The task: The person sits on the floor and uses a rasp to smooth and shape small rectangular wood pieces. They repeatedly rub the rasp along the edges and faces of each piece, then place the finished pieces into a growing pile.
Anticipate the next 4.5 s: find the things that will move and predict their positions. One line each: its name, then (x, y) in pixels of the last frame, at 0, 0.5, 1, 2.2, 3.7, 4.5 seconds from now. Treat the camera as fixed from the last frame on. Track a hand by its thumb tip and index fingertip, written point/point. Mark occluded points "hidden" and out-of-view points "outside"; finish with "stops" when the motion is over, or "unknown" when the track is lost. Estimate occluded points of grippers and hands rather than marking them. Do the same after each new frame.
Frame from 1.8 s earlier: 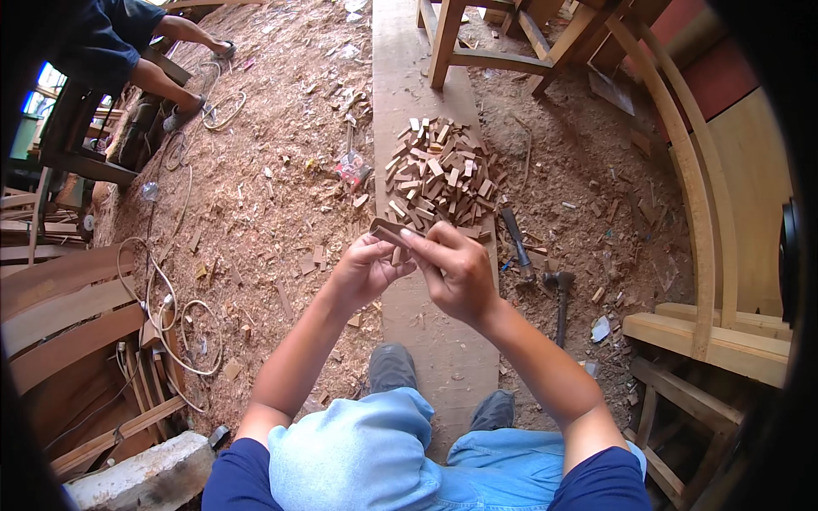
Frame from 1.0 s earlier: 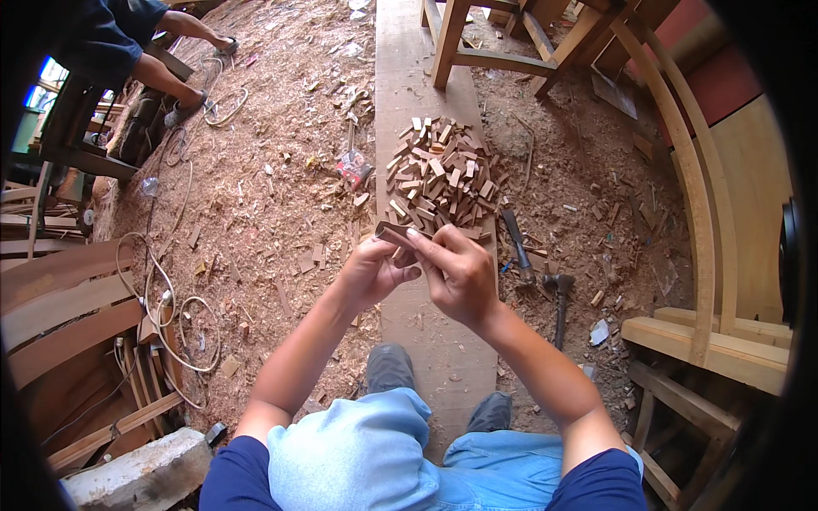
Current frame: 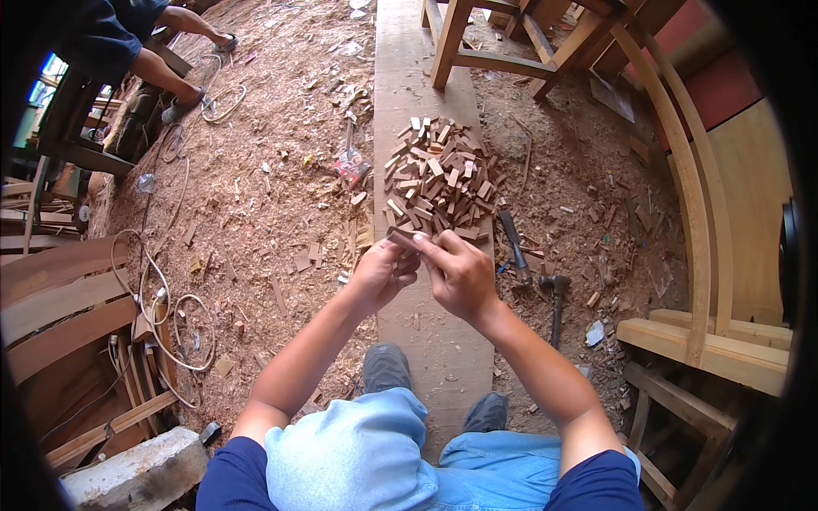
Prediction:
small rectangular wood piece: hidden hidden hidden (400, 260) (404, 262) (418, 249)

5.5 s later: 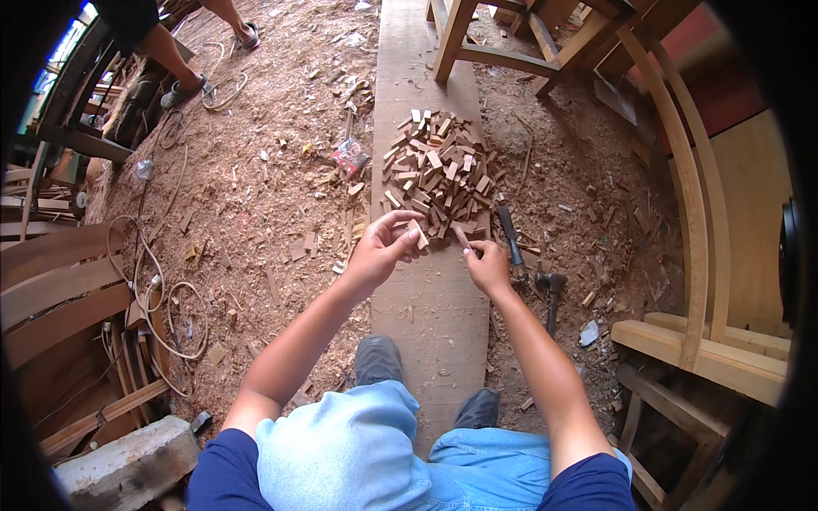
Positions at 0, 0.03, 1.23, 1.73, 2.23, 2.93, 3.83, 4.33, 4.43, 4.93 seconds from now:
flat brown rasp stick: (464, 240) (464, 241) (430, 230) (424, 228) (424, 223) (434, 228) (444, 255) (441, 246) (443, 248) (450, 248)
left hand: (419, 231)/(421, 223) (421, 232)/(421, 223) (417, 243)/(410, 235) (421, 238)/(415, 232) (418, 236)/(415, 232) (426, 247)/(429, 235) (427, 244)/(432, 235) (423, 257)/(434, 247) (416, 249)/(428, 240) (425, 254)/(436, 246)
right hand: (466, 249)/(468, 244) (466, 252)/(468, 247) (432, 243)/(433, 237) (428, 241)/(428, 233) (428, 241)/(426, 226) (434, 240)/(432, 236) (439, 240)/(429, 242) (444, 247)/(430, 244) (448, 244)/(434, 241) (452, 243)/(440, 239)

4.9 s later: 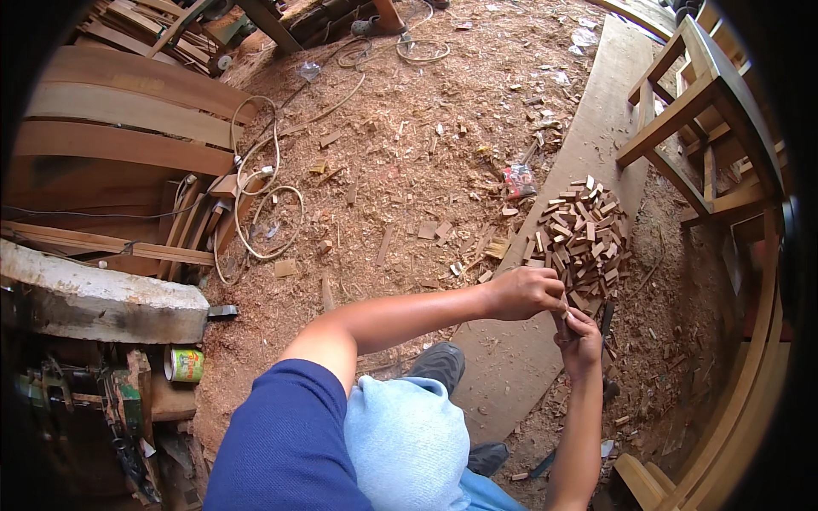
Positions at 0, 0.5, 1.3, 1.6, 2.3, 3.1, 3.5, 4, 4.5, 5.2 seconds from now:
flat brown rasp stick: (564, 317) (568, 309) (574, 319) (564, 309) (562, 309) (593, 317) (586, 322) (577, 327) (568, 333) (568, 333)
small rectangular wood piece: hidden hidden hidden hidden hidden (517, 281) (514, 303) (510, 309) stops
small rectangular wood piece: (580, 300) (580, 300) (580, 300) (580, 300) (580, 300) (580, 300) (580, 300) (563, 314) (534, 318) (525, 321)
left hand: (546, 310)/(559, 309) (547, 308)/(557, 306) (555, 318)/(572, 315) (546, 318)/(562, 316) (545, 309)/(556, 307) (516, 286)/(519, 276) (510, 307)/(516, 298) (499, 318)/(506, 304) (497, 317)/(510, 306) (505, 317)/(517, 308)
right hand: (568, 314)/(560, 304) (572, 314)/(565, 304) (579, 309)/(571, 300) (570, 313)/(562, 303) (568, 314)/(560, 305) (576, 328)/(591, 315) (569, 315)/(581, 300) (558, 324)/(567, 313) (529, 327)/(537, 320) (523, 332)/(527, 322)

